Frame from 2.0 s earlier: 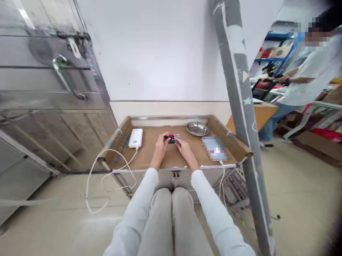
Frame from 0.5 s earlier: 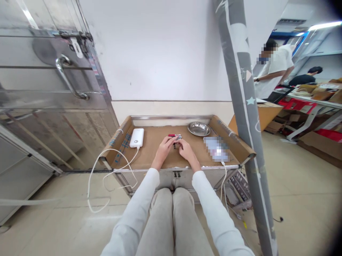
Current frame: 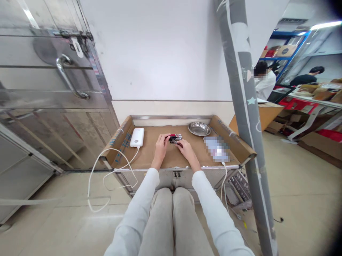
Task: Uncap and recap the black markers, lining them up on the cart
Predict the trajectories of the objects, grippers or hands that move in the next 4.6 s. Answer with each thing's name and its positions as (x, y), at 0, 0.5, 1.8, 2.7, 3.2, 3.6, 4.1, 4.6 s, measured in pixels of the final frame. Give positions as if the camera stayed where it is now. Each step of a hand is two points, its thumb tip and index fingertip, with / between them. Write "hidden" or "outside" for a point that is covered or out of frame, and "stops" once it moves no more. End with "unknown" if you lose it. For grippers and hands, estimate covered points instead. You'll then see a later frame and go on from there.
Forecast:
left hand: (168, 138)/(170, 135) (176, 147)/(176, 146) (172, 145)/(173, 145) (164, 142)/(161, 136) (164, 141)/(162, 136) (164, 139)/(163, 137) (172, 144)/(173, 144) (172, 140)/(173, 139)
right hand: (177, 145)/(175, 144) (182, 141)/(178, 139) (180, 144)/(178, 144) (185, 144)/(186, 140) (184, 143)/(186, 137) (187, 141)/(186, 137) (180, 143)/(178, 143) (179, 139)/(179, 139)

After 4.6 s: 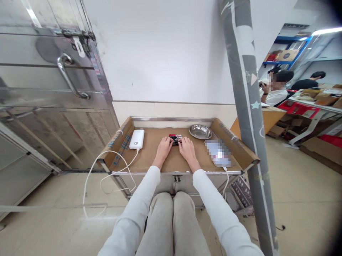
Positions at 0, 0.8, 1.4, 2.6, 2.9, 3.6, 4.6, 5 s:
black marker: (176, 144) (176, 143) (176, 143) (161, 141) stops
left hand: (172, 142)/(173, 142) (174, 144)/(175, 141) (175, 145)/(175, 143) (161, 142)/(163, 141) (171, 144)/(173, 143) (173, 145)/(174, 146) (178, 148)/(178, 145) (176, 145)/(176, 144)

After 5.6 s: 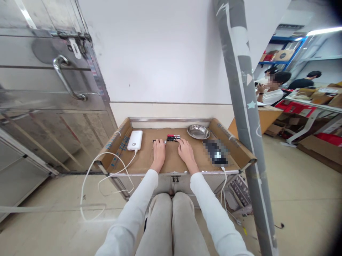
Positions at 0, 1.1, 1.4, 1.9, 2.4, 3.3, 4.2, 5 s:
black marker: (173, 140) (174, 140) (174, 141) (174, 142) (174, 143) (174, 144) (176, 145) (162, 141)
left hand: (164, 144)/(162, 143) (169, 143)/(171, 141) (171, 143)/(171, 143) (173, 145)/(173, 144) (172, 144)/(173, 144) (172, 145)/(174, 146) (175, 147)/(175, 146) (162, 143)/(163, 141)
right hand: (181, 146)/(177, 140) (180, 145)/(178, 142) (180, 144)/(179, 143) (178, 144)/(176, 145) (178, 145)/(174, 145) (179, 145)/(175, 147) (183, 142)/(182, 142) (178, 145)/(176, 136)

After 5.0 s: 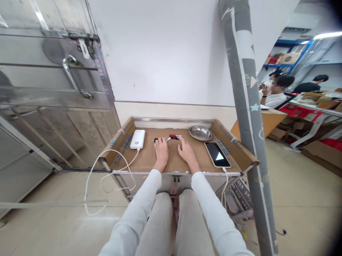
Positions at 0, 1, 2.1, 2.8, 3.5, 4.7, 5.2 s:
left hand: (165, 143)/(165, 141) (170, 147)/(173, 146) (174, 144)/(176, 144) (175, 144)/(176, 145) (174, 144)/(175, 144) (178, 147)/(178, 144) (174, 144)/(174, 143)
right hand: (180, 146)/(179, 136) (181, 145)/(181, 139) (182, 145)/(180, 144) (182, 145)/(182, 144) (181, 145)/(180, 145) (183, 142)/(180, 141) (184, 142)/(182, 142)

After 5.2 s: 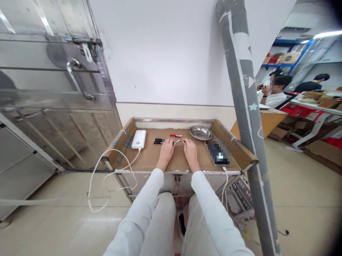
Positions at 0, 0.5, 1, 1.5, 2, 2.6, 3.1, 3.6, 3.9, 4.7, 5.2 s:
black marker: (176, 142) (171, 142) (163, 142) stops
left hand: (175, 144)/(175, 143) (173, 143)/(172, 142) (163, 146)/(164, 142) (165, 146)/(164, 142) (171, 144)/(171, 141) (173, 141)/(173, 141) (175, 142)/(175, 142) (175, 142)/(176, 142) (176, 142)/(177, 140) (180, 142)/(181, 137) (174, 143)/(175, 142)
right hand: (184, 142)/(183, 141) (180, 145)/(180, 135) (183, 145)/(183, 137) (180, 143)/(176, 137) (179, 141)/(176, 137) (181, 141)/(179, 142) (182, 143)/(182, 143) (182, 142)/(181, 142) (181, 142)/(180, 143) (183, 138)/(183, 137) (184, 140)/(183, 139)

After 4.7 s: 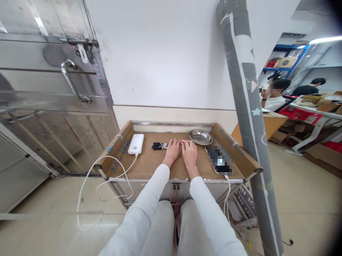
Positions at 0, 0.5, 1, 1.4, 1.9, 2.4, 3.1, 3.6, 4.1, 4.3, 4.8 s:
red marker: (181, 142) (176, 145) (168, 145) (160, 149) (159, 151) (159, 151) (159, 151) (160, 152) (176, 149) stops
left hand: (180, 147)/(181, 142) (174, 149)/(174, 147) (169, 147)/(169, 146) (162, 152)/(162, 150) (176, 153)/(178, 152) (176, 152)/(178, 153) (172, 151)/(174, 150) (168, 151)/(167, 148) (174, 150)/(175, 149) stops
right hand: (183, 144)/(182, 142) (184, 145)/(182, 144) (177, 150)/(176, 140) (181, 151)/(179, 148) (181, 151)/(179, 149) (181, 151)/(179, 149) (182, 151)/(179, 148) (182, 152)/(179, 148) (179, 152)/(176, 149) (178, 152)/(176, 148) (180, 151)/(179, 149)

